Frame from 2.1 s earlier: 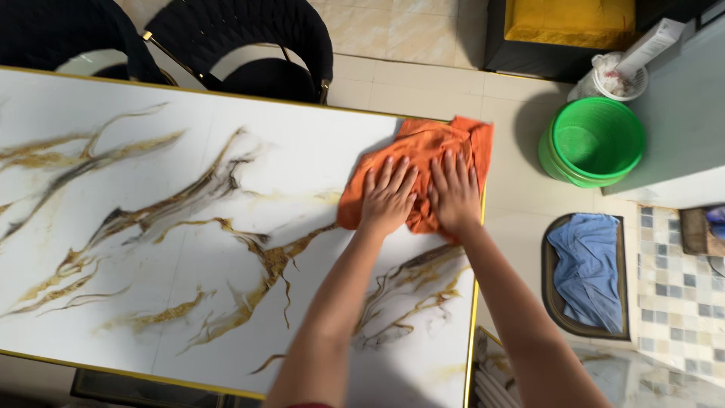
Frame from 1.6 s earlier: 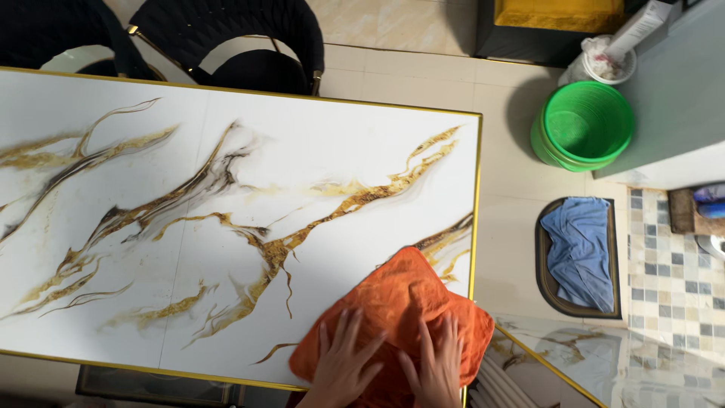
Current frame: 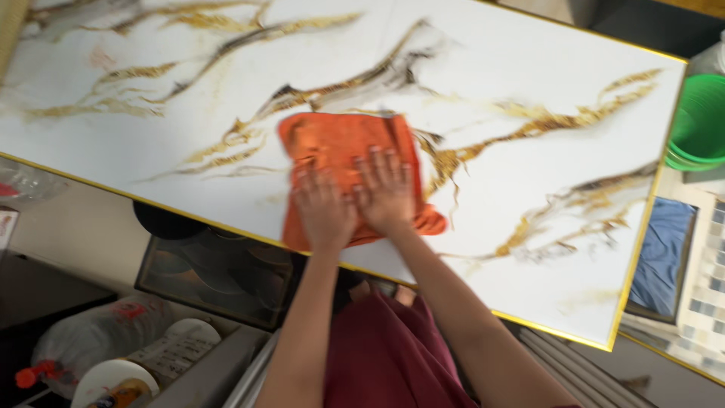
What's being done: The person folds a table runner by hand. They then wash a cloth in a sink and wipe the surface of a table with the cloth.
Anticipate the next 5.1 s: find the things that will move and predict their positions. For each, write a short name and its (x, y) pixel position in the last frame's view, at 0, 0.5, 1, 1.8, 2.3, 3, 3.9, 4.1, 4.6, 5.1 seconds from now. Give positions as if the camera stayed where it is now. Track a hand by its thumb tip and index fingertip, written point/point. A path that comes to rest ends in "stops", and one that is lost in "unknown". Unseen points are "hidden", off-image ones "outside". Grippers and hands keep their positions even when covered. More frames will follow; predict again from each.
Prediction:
orange cloth: (353, 176) (588, 261) (419, 226) (190, 121) (181, 16) outside (157, 96) (187, 46) (192, 11) (377, 57)
left hand: (348, 197)/(327, 171) (570, 297)/(576, 263) (379, 233)/(377, 200) (164, 117)/(144, 90) (159, 7)/outside (160, 1)/outside (148, 89)/(149, 61) (175, 31)/(174, 3) outside (379, 37)/(385, 14)
right hand: (360, 188)/(363, 157) (590, 280)/(620, 264) (391, 225)/(413, 200) (173, 115)/(168, 92) (162, 3)/outside outside (157, 93)/(166, 68) (188, 35)/(201, 13) outside (390, 47)/(413, 30)

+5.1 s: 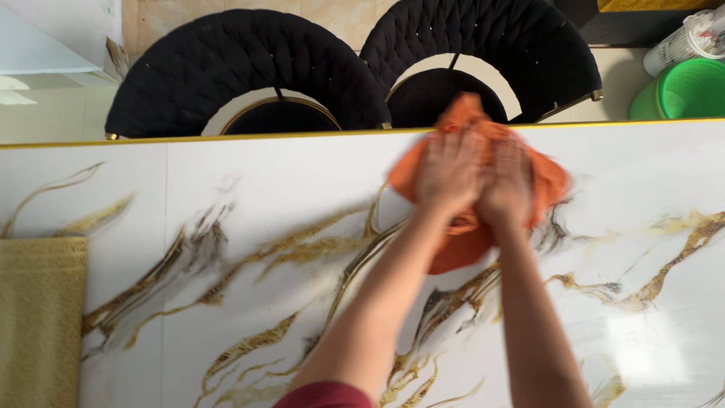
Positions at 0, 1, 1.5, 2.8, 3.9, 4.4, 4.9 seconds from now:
orange cloth: (477, 181) (294, 293) (311, 358) (401, 340) (474, 175) (469, 285) (469, 374)
left hand: (486, 169)/(474, 136) (259, 335)/(243, 297) (310, 382)/(295, 339) (385, 390)/(390, 350) (472, 181)/(471, 146) (459, 319)/(458, 278) (474, 405)/(467, 361)
right hand: (488, 167)/(504, 140) (274, 311)/(284, 271) (328, 380)/(334, 345) (410, 377)/(420, 338) (491, 169)/(512, 145) (472, 313)/(496, 287) (490, 403)/(518, 381)

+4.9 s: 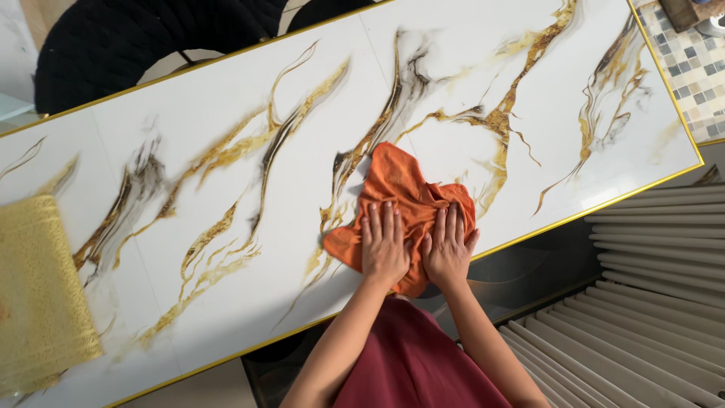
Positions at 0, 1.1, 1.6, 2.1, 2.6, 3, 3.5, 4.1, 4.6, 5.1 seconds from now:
orange cloth: (403, 218) (441, 58) (596, 146) (539, 28) (451, 24) (293, 126) (365, 177) (629, 95) (511, 136) (466, 77)
left hand: (412, 236)/(395, 206) (456, 68)/(438, 43) (618, 169)/(612, 141) (543, 42)/(536, 17) (450, 33)/(437, 13) (305, 143)/(277, 131) (384, 183)/(355, 182) (628, 125)/(625, 93) (510, 160)/(496, 133) (464, 102)/(454, 80)
right hand: (429, 233)/(445, 209) (461, 62)/(459, 31) (612, 166)/(621, 141) (539, 7)/outside (439, 22)/outside (278, 138)/(277, 111) (378, 180)/(369, 149) (641, 110)/(658, 90) (508, 145)/(501, 121) (465, 82)/(457, 64)

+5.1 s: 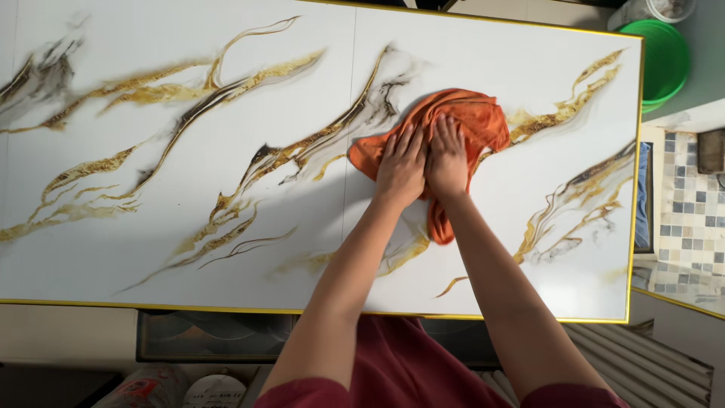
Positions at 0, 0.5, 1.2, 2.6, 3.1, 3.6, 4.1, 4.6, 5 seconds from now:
orange cloth: (436, 145) (399, 250) (356, 246) (448, 75) (247, 83) (397, 175) (552, 240) (359, 222) (116, 225)
left hand: (421, 168)/(424, 141) (383, 290)/(380, 268) (342, 288)/(337, 252) (431, 71)/(421, 34) (234, 123)/(205, 87) (394, 204)/(376, 165) (519, 276)/(533, 244) (303, 244)/(307, 219) (73, 259)/(70, 240)
right hand: (433, 149)/(435, 127) (397, 268)/(392, 244) (361, 272)/(370, 249) (461, 66)/(481, 44) (244, 110)/(248, 69) (422, 175)/(435, 143) (566, 265)/(597, 253) (330, 246)/(357, 223) (133, 243)/(129, 234)

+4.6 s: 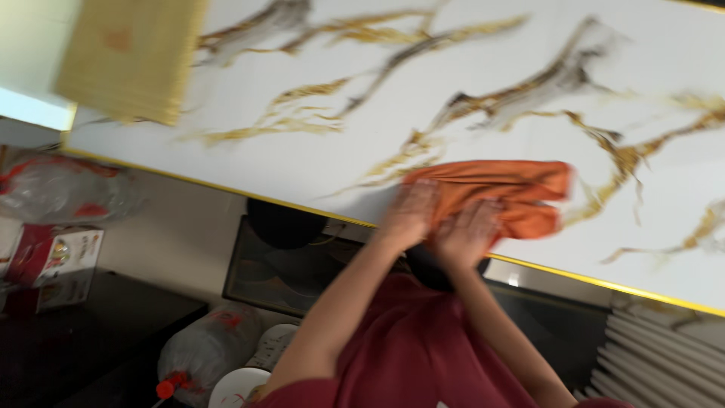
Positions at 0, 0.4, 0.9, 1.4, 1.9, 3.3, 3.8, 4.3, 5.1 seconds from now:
orange cloth: (485, 198) (266, 166) (404, 203) (339, 52) (220, 101) (174, 15) outside (279, 90) outside
gold table runner: (130, 54) (130, 54) (130, 54) (130, 54) (130, 54) (130, 54) (130, 54) (171, 58) (65, 14)
left hand: (426, 211)/(434, 188) (231, 188)/(229, 171) (365, 210)/(357, 196) (298, 182)/(287, 165) (171, 141)/(161, 122) (171, 160)/(166, 132) (159, 148)/(159, 126) (145, 91)/(161, 99) (68, 63)/(80, 66)
right hand: (448, 218)/(478, 200) (274, 185)/(272, 177) (391, 214)/(419, 179) (318, 67)/(322, 40) (222, 114)/(225, 98) (169, 53)/(173, 33) outside (280, 99)/(299, 83) outside

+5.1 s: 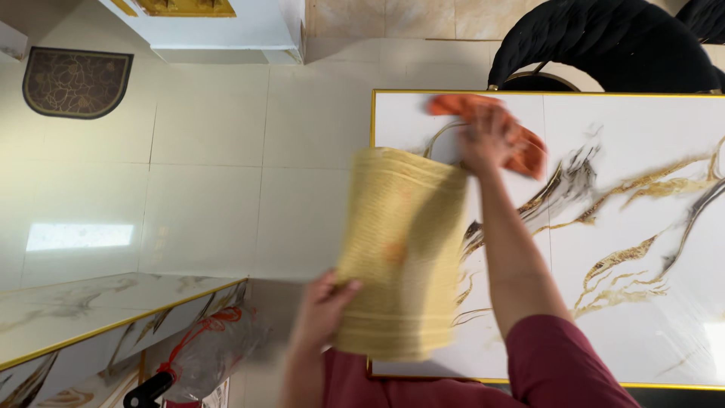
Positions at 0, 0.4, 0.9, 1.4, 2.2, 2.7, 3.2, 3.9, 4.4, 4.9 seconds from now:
orange cloth: (493, 130) (402, 222) (483, 233) (403, 375) (491, 353) outside (607, 378) (718, 403) (550, 396) (532, 279)
gold table runner: (402, 252) (161, 296) (243, 289) (391, 181) outside outside (676, 348) outside stops
left hand: (354, 285)/(356, 279) (154, 326)/(148, 309) (176, 288)/(168, 273) (355, 168)/(352, 139) outside outside/(688, 406) (634, 364)/(657, 337) (721, 382)/(706, 369) (628, 376)/(631, 371) (415, 280)/(417, 290)
right hand: (461, 133)/(480, 106) (386, 240)/(369, 226) (463, 247)/(468, 230) (409, 389)/(398, 383) (523, 361)/(512, 349) outside (629, 371)/(622, 368) outside/(697, 373) (594, 357)/(616, 335) (686, 268)/(675, 257)

